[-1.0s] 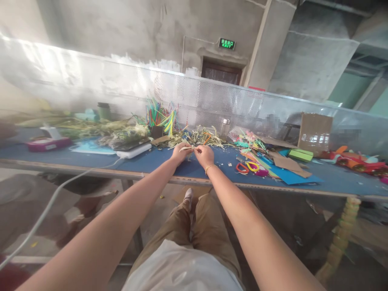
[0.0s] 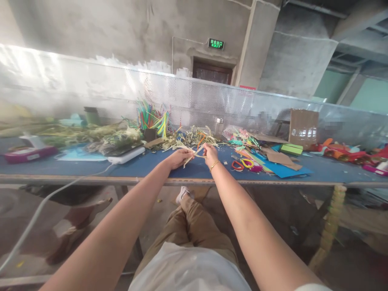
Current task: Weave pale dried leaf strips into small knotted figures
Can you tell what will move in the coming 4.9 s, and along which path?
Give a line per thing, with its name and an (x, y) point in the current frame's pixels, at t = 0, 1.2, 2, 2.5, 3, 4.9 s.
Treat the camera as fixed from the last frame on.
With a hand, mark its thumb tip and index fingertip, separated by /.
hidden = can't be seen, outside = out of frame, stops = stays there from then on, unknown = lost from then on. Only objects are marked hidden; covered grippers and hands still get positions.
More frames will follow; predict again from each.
pale dried leaf strip weaving: (195, 154) (194, 153) (188, 150) (188, 152) (189, 150) (192, 150)
left hand: (195, 155)/(194, 157) (195, 154)/(195, 151) (192, 150)/(192, 149) (193, 153)/(190, 152) (192, 151)/(189, 152) (195, 155)/(196, 153)
right hand: (204, 143)/(205, 146) (205, 143)/(205, 147) (193, 147)/(192, 152) (190, 152)/(192, 154) (190, 151)/(192, 155) (193, 148)/(193, 150)

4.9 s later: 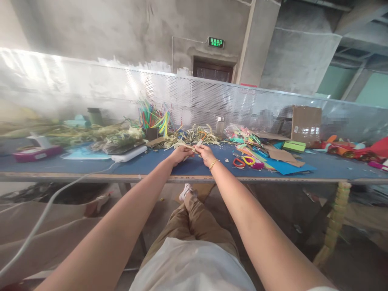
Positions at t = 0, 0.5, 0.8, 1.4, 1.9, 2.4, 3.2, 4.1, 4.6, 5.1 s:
left hand: (196, 153)/(197, 151) (195, 151)/(194, 152) (194, 151)/(191, 152) (196, 153)/(195, 153) (191, 149)/(188, 145) (190, 148)/(188, 147) (189, 146)/(185, 146) (192, 149)/(190, 148) (193, 150)/(189, 152) (194, 150)/(190, 154)
right hand: (194, 146)/(194, 148) (192, 148)/(193, 150) (192, 149)/(195, 152) (197, 145)/(198, 149) (189, 152)/(192, 152) (190, 153)/(192, 153) (187, 152)/(191, 155) (194, 145)/(193, 148) stops

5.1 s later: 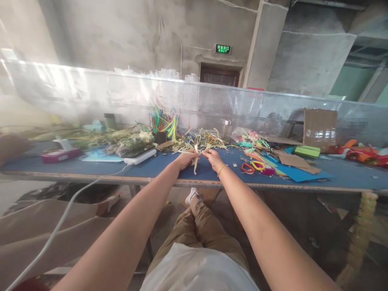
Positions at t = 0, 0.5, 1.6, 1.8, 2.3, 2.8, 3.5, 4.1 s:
right hand: (202, 150)/(205, 155) (204, 148)/(202, 152) (204, 149)/(205, 153) (205, 148)/(206, 151) (198, 155)/(200, 159) (196, 157)/(200, 160) (202, 149)/(204, 154) (203, 149)/(204, 154)

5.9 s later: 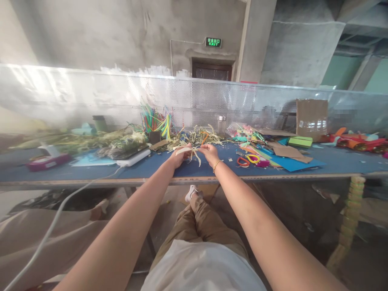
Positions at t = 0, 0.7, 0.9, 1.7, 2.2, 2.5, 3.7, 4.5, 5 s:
right hand: (198, 149)/(202, 147) (196, 147)/(196, 150) (197, 146)/(197, 149) (197, 146)/(196, 148) (194, 149)/(193, 151) (193, 150)/(192, 151) (189, 160)/(191, 163) (197, 148)/(197, 147) (197, 149)/(196, 153)

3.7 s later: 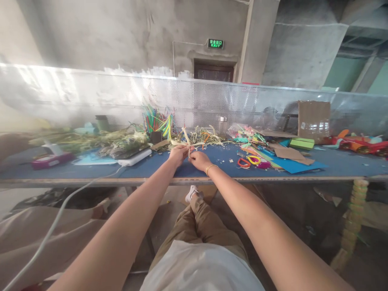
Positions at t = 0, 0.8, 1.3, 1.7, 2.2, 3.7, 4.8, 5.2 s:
right hand: (190, 160)/(192, 163) (198, 149)/(198, 148) (198, 149)/(197, 154) (197, 151)/(196, 155) (192, 154)/(192, 159) (195, 152)/(193, 152) stops

